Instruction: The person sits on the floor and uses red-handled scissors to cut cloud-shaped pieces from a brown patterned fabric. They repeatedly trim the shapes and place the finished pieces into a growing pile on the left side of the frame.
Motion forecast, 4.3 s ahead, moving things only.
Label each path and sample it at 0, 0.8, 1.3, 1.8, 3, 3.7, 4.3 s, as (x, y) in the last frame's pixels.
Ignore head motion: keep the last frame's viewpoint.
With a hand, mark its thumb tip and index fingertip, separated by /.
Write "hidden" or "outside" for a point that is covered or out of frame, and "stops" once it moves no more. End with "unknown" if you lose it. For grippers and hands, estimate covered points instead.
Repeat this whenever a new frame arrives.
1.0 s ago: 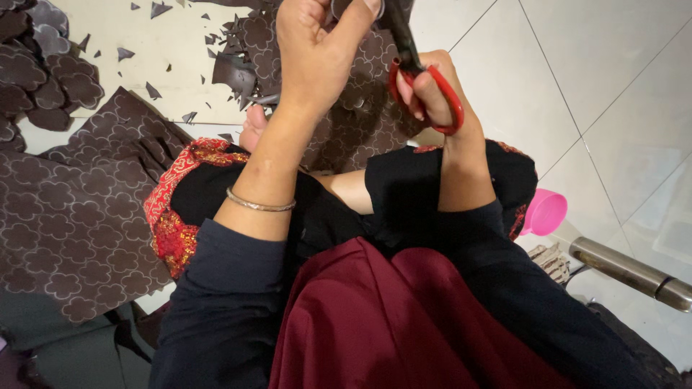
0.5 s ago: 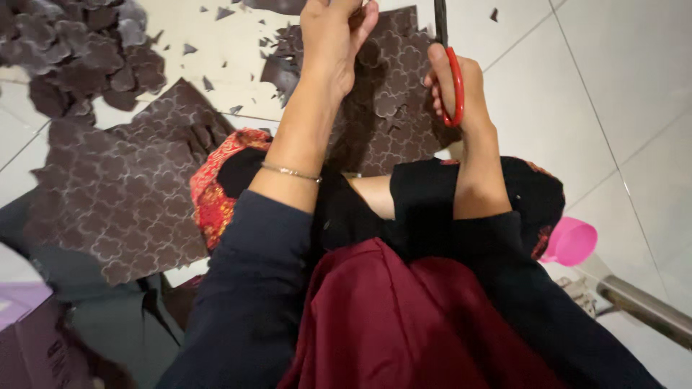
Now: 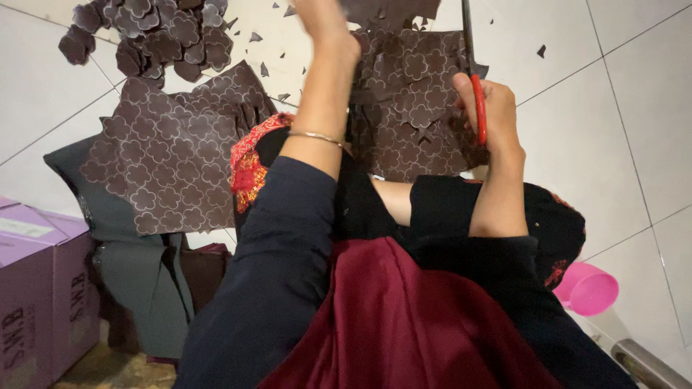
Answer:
red-handled scissors: (474, 76) (492, 69) (501, 68) (495, 69) (491, 73) (500, 112) (493, 75)
brown patterned fabric sheet: (416, 81) (459, 77) (473, 78) (473, 77) (516, 66) (545, 183) (540, 174)
right hand: (456, 77)/(463, 107) (467, 77)/(476, 102) (468, 77)/(478, 91) (461, 83)/(472, 89) (458, 80)/(473, 79) (485, 116)/(483, 121) (470, 81)/(477, 79)

